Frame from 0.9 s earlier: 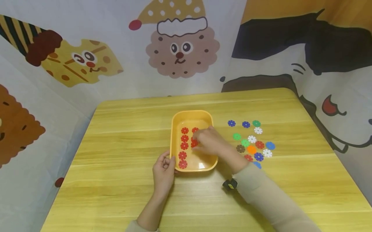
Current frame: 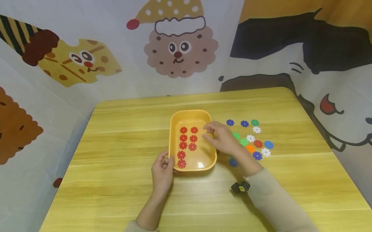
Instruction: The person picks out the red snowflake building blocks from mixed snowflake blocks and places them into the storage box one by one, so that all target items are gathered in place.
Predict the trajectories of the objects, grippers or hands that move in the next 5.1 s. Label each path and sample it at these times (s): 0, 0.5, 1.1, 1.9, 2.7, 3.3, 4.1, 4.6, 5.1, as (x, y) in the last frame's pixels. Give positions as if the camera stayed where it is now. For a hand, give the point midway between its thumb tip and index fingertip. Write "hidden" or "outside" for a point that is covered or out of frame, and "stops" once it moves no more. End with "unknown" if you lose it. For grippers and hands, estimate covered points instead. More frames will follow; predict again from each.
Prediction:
red snowflake block: (258, 144) (258, 144) hidden hidden (260, 143) (262, 143) (260, 143) (254, 139) (242, 135)
right hand: (204, 133) (219, 133) (238, 133) (256, 141) (258, 146) (261, 145) (260, 146) (253, 141) (241, 137)

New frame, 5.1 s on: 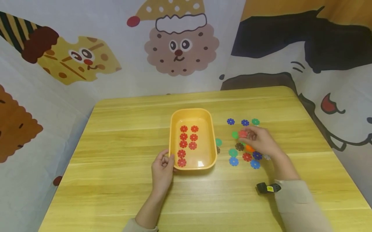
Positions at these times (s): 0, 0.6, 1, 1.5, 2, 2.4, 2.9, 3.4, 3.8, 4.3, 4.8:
red snowflake block: (243, 134) (225, 137) (216, 136) (203, 138) (192, 145) (193, 152) stops
right hand: (241, 136) (223, 139) (214, 138) (202, 140) (191, 148) (193, 155) (201, 138) (215, 135) (224, 134) (233, 140) (243, 149)

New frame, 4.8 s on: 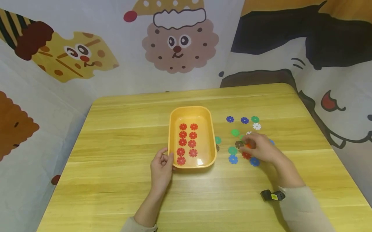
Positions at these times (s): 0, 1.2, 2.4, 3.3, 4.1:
red snowflake block: (246, 155) (247, 152) (246, 151) (232, 144) (206, 145)
right hand: (242, 147) (247, 155) (246, 155) (232, 147) (206, 147)

